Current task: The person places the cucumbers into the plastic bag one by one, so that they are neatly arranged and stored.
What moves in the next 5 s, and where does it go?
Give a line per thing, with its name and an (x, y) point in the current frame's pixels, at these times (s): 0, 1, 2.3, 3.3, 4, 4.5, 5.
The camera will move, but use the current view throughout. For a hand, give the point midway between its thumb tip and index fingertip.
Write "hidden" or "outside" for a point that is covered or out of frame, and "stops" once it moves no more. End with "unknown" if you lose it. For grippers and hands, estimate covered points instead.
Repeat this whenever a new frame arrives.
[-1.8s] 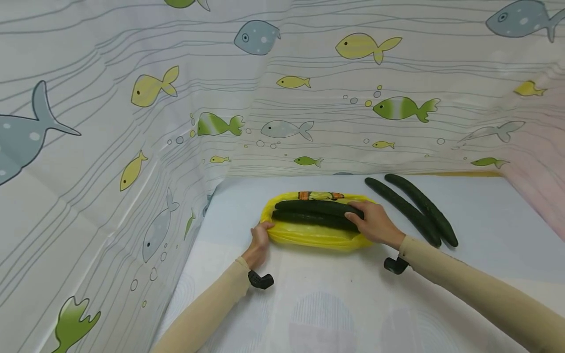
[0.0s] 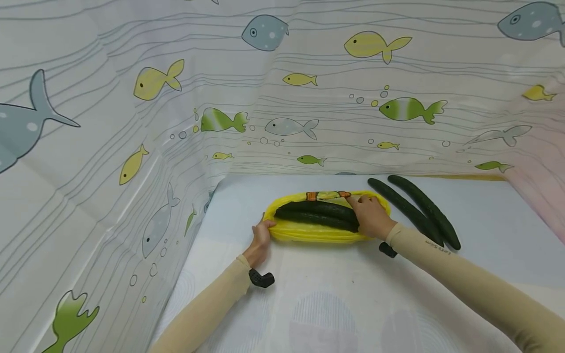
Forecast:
right hand: (348, 213) (346, 221) (337, 225) (410, 212) (423, 227) (426, 231) (428, 234)

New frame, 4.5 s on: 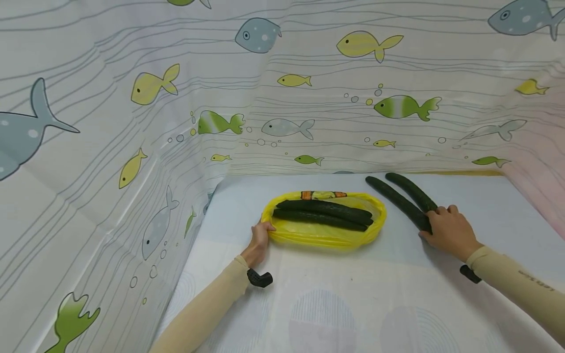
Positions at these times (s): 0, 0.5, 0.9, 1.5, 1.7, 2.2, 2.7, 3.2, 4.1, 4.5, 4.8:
slender dark green cucumber: (407, 206) (407, 206) (408, 204) (411, 202) (411, 200) (411, 196) (411, 193) (412, 182) (380, 184) (364, 185) (354, 190)
right hand: (424, 228) (425, 230) (429, 227) (429, 222) (430, 218) (437, 205) (438, 201) (442, 191) (409, 190) (395, 190) (387, 196)

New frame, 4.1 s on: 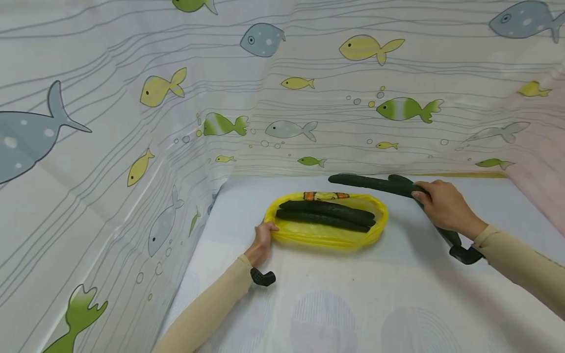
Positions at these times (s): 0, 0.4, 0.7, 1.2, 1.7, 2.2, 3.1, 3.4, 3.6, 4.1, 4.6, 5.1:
slender dark green cucumber: (381, 184) (366, 186) (356, 191) (341, 209) (330, 211) (321, 217) (320, 224) stops
right hand: (411, 191) (396, 191) (388, 197) (375, 210) (358, 209) (343, 214) (344, 226) (345, 227) (347, 228) (348, 235) stops

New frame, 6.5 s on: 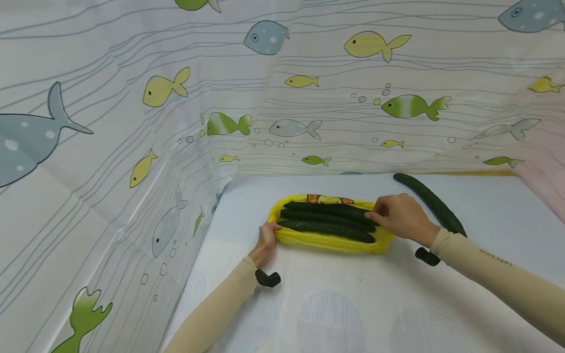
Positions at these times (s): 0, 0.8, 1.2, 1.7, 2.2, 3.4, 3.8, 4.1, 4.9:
curved dark green cucumber: (437, 204) (437, 204) (437, 204) (438, 204) (437, 204) (437, 200) (439, 188) (433, 182) (406, 179)
right hand: (367, 219) (429, 207) (451, 215) (452, 222) (450, 224) (455, 219) (455, 208) (452, 207) (429, 198)

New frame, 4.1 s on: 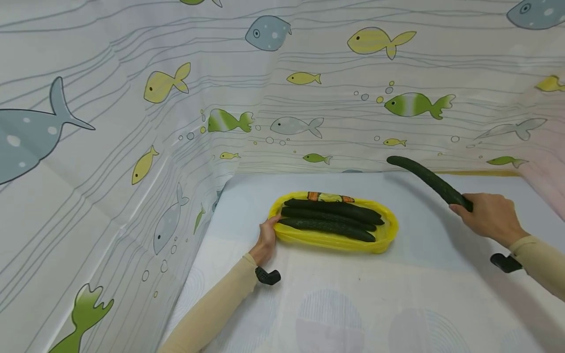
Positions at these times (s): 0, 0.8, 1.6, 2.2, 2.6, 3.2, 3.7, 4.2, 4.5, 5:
curved dark green cucumber: (435, 181) (408, 179) (371, 187) (355, 203) (339, 208) (329, 210) stops
right hand: (454, 207) (431, 198) (397, 206) (382, 218) (369, 221) (352, 221) stops

